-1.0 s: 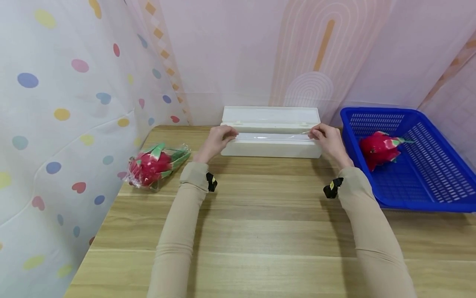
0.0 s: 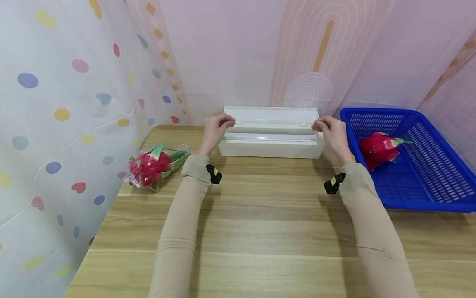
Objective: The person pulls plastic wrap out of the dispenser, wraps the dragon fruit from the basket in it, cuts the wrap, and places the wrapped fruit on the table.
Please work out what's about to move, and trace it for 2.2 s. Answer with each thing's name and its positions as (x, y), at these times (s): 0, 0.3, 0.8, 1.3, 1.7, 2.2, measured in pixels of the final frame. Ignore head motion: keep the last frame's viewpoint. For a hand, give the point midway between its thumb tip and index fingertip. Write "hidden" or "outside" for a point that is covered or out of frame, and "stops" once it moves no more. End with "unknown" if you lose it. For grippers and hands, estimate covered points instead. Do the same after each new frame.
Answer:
left hand: (223, 122) (223, 118) (222, 118) (219, 116) (219, 113) (220, 105)
right hand: (303, 122) (305, 119) (306, 115) (306, 113) (307, 112) (310, 106)

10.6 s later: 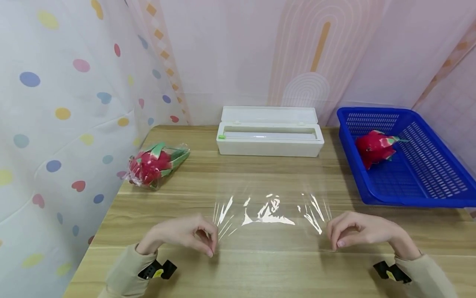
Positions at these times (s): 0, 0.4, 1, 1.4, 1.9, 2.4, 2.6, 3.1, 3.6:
left hand: (203, 253) (205, 253) (209, 257) (217, 247) stops
right hand: (325, 246) (321, 252) (317, 253) (321, 252) (316, 245) (303, 236) (306, 233) (355, 144) (358, 142)

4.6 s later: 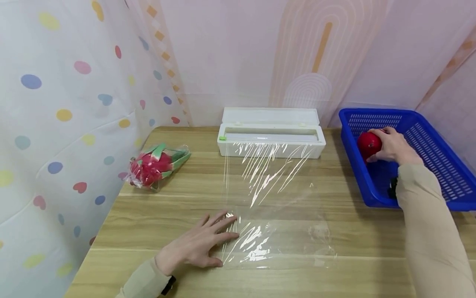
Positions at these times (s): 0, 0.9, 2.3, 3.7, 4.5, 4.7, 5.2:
red dragon fruit with green tips: (376, 145) (376, 114) (271, 200) (267, 209) (262, 202) stops
right hand: (356, 145) (355, 116) (250, 206) (248, 214) (248, 203) (249, 203) (280, 209)

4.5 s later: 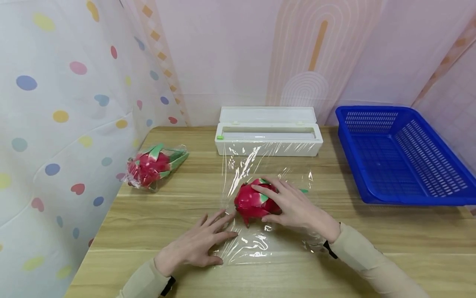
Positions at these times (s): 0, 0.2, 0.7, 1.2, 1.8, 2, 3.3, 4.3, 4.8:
clear plastic wrap sheet: (271, 203) (271, 203) (271, 203) (271, 203) (270, 200) (270, 199) (269, 186) stops
left hand: (220, 247) (220, 247) (221, 246) (215, 259) (215, 252) (215, 247) (220, 199) (225, 195) (232, 196)
right hand: (246, 202) (247, 202) (278, 207) (307, 244) (316, 251) (316, 246) (298, 182) (277, 189) (274, 197)

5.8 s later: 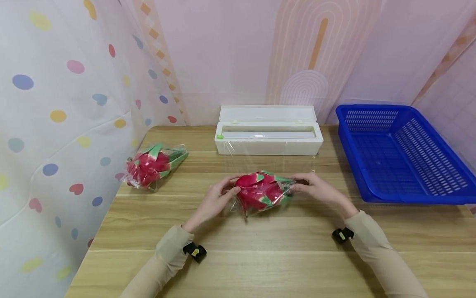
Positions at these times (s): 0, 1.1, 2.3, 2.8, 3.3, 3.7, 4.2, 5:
clear plastic wrap sheet: (267, 183) (267, 178) (266, 173) (266, 167) (266, 166) (266, 164) stops
red dragon fruit with green tips: (262, 191) (263, 185) (261, 179) (264, 171) (265, 169) (265, 166) stops
left hand: (231, 182) (236, 181) (239, 186) (242, 171) (242, 170) (240, 164) (241, 157) (234, 152)
right hand: (276, 182) (281, 175) (273, 183) (272, 176) (273, 170) (268, 169) (266, 162) (267, 160)

